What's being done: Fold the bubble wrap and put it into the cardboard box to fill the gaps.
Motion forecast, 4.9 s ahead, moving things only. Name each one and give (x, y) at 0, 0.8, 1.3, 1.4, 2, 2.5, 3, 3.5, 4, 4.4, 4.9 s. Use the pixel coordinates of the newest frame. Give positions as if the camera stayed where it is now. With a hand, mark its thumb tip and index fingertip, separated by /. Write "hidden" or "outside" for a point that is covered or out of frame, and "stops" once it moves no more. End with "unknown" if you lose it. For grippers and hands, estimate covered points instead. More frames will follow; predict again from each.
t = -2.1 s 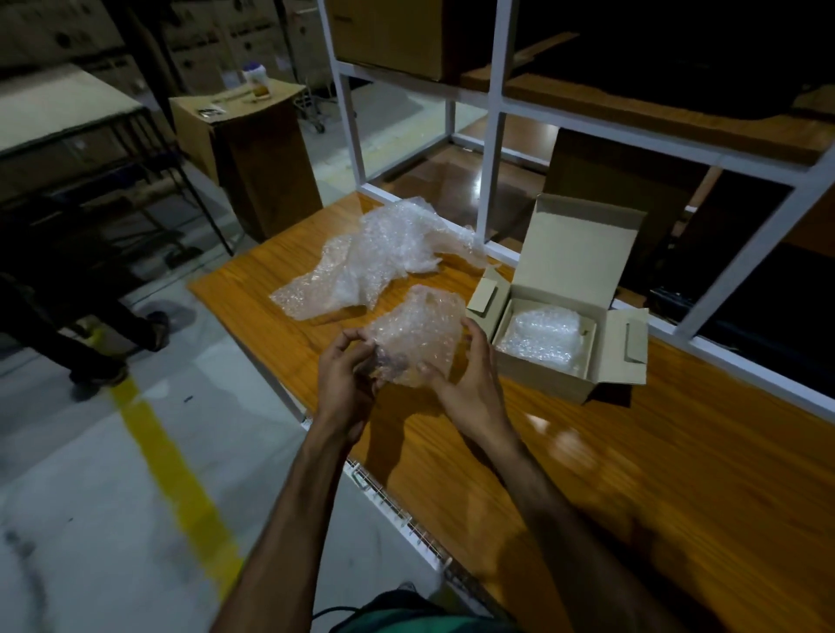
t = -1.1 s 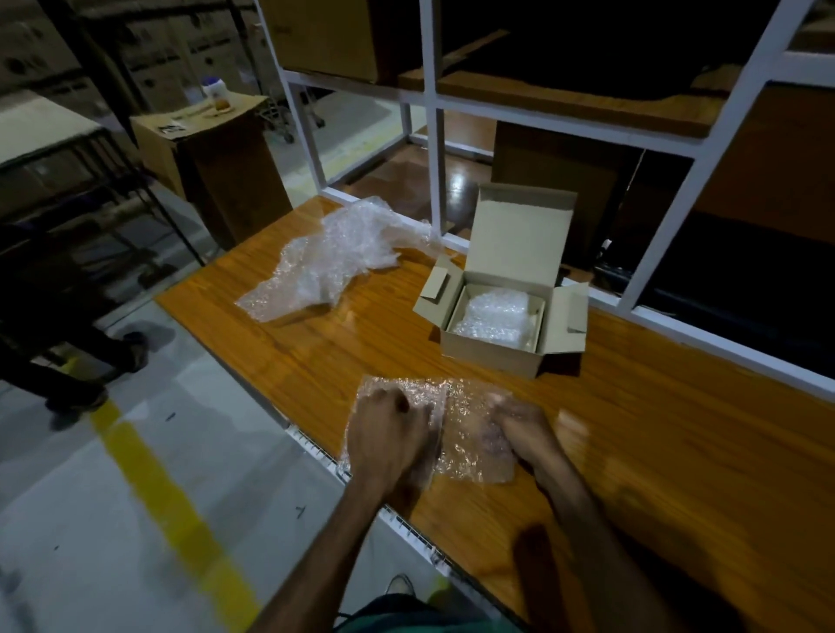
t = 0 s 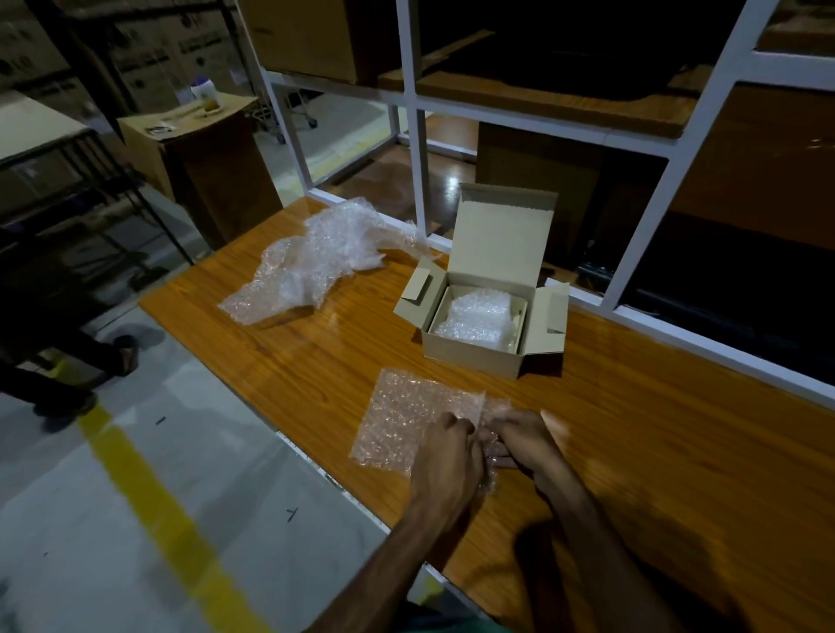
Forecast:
small bubble wrap sheet: (424, 426) (435, 432) (432, 429) (431, 430) (431, 433) (440, 434) (468, 425) (464, 419) (468, 428) (475, 367) (511, 312)
left hand: (473, 434)/(475, 441) (402, 438)/(403, 407) (425, 422)/(420, 389) (419, 423)/(416, 391) (400, 407)/(379, 378) (385, 416)/(387, 407) (452, 397)/(454, 406) (462, 443)/(462, 436) (435, 430)/(431, 428) (447, 360)/(438, 350) (487, 332)/(492, 316)
right hand: (491, 424)/(481, 426) (446, 449)/(450, 415) (418, 423)/(428, 388) (421, 425)/(436, 391) (450, 420)/(489, 388) (467, 427)/(485, 410) (475, 417)/(482, 394) (480, 409)/(488, 392) (491, 423)/(484, 407) (508, 360)/(509, 344) (526, 290)/(524, 283)

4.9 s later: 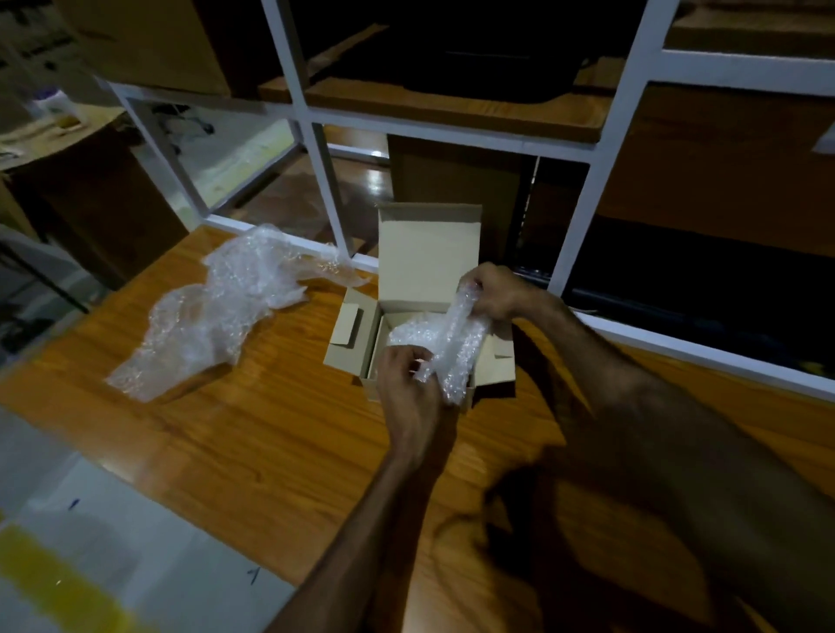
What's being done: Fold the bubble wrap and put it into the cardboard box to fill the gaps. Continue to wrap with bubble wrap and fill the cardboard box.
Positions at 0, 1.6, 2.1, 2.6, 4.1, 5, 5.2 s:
long bubble wrap sheet: (170, 346) (170, 346) (170, 346) (170, 346) (167, 338) (256, 379) (272, 398)

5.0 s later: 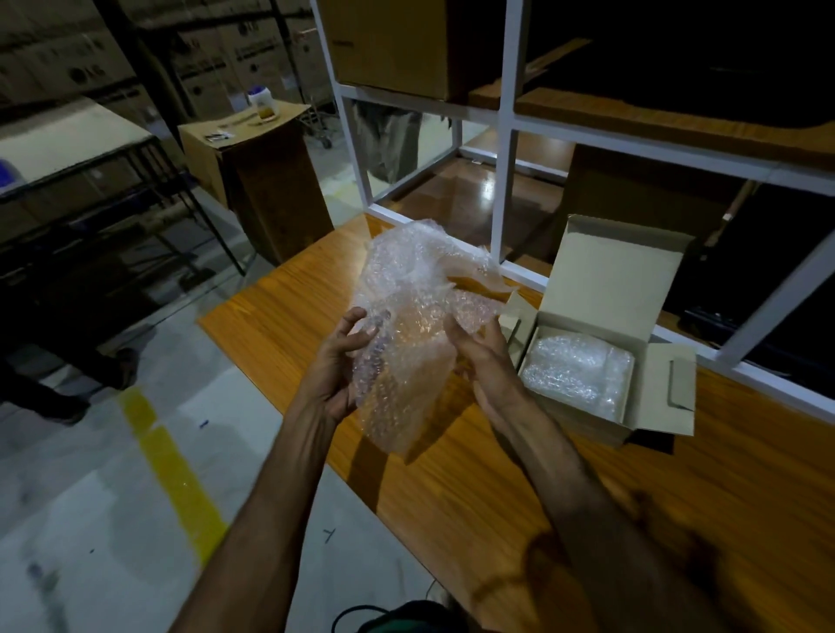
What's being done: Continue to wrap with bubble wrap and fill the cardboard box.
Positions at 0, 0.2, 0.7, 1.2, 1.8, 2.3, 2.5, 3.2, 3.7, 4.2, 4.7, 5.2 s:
long bubble wrap sheet: (407, 359) (420, 384) (456, 428) (516, 429) (507, 412) (472, 406) (470, 462) (465, 487) (477, 493) (492, 487) (486, 474) (502, 482)
left hand: (380, 340)/(374, 312) (389, 365)/(382, 334) (419, 397)/(418, 357) (484, 411)/(476, 364) (467, 383)/(463, 382) (411, 340)/(415, 339) (385, 383)/(398, 396) (419, 429)/(397, 403) (457, 484)/(444, 447) (480, 499)/(465, 457) (452, 462)/(446, 449) (482, 466)/(451, 445)
right hand: (438, 319)/(462, 301) (445, 333)/(462, 323) (454, 372)/(482, 337) (536, 378)/(541, 369) (538, 368)/(542, 359) (480, 377)/(490, 323) (469, 414)/(481, 367) (488, 451)/(503, 459) (497, 452)/(482, 434) (502, 458)/(494, 426) (514, 454)/(506, 443) (527, 409)/(524, 396)

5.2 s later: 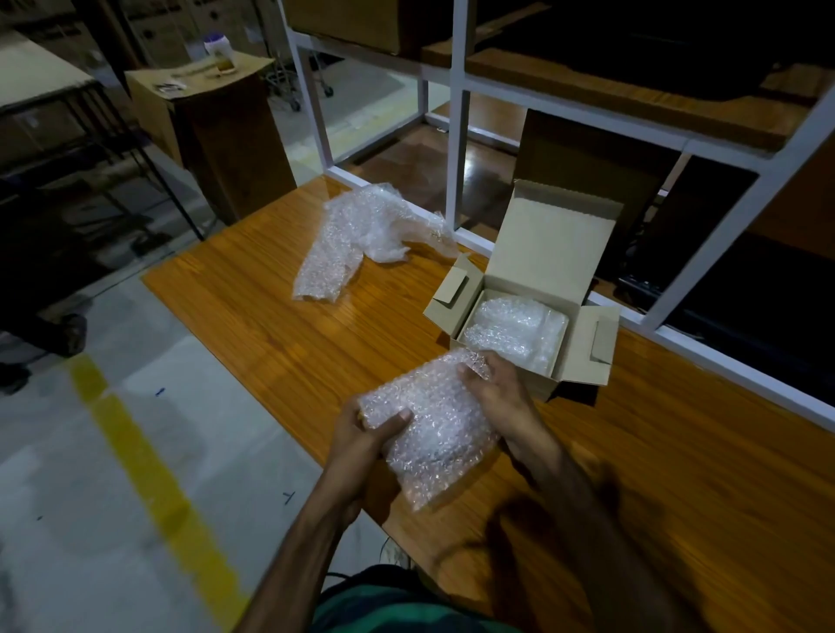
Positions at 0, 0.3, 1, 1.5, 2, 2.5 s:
long bubble wrap sheet: (431, 424) (422, 413) (471, 339) (489, 309) stops
left hand: (412, 409)/(389, 395) (379, 395)/(352, 379) (448, 352)/(441, 340) (485, 355)/(473, 325) (511, 334)/(485, 346) (481, 337)/(473, 332)
right hand: (460, 360)/(459, 349) (457, 381)/(464, 353) (491, 336)/(488, 319) (498, 296)/(500, 281) (505, 312)/(491, 295) (509, 322)/(492, 306)

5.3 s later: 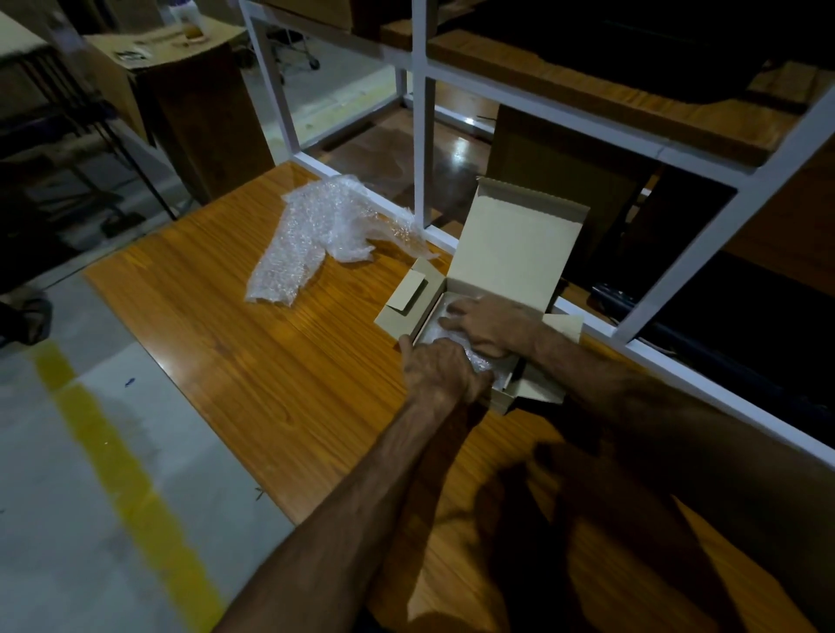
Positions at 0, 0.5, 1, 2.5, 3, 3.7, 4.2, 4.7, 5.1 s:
wide bubble wrap sheet: (290, 251) (290, 251) (290, 251) (281, 265) (358, 383) (395, 463) (397, 453) (383, 438) (381, 435)

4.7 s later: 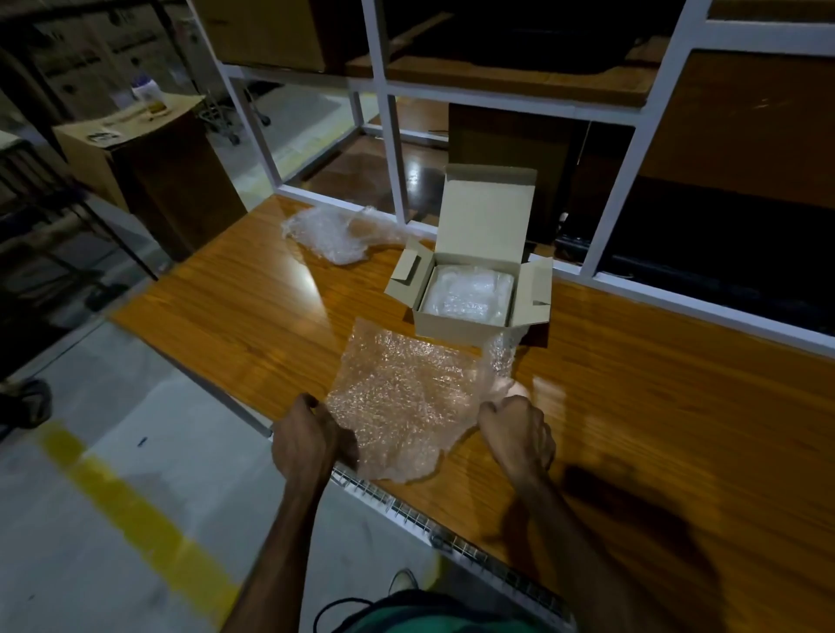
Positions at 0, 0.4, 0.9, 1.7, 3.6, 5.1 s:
wide bubble wrap sheet: (410, 398) (407, 397) (387, 422) stops
bubble wrap strip: (352, 230) (352, 230) (352, 230) (347, 137) (390, 381) (359, 383)
left hand: (321, 414)/(314, 407) (359, 382)/(345, 371) (350, 288)/(350, 264) (292, 186)/(306, 161) (412, 401)/(406, 376) (276, 380)/(269, 382)
right hand: (492, 406)/(493, 428) (468, 382)/(475, 410) (407, 389)/(405, 377) (379, 332)/(384, 308) (482, 369)/(476, 376) (378, 400)/(374, 370)

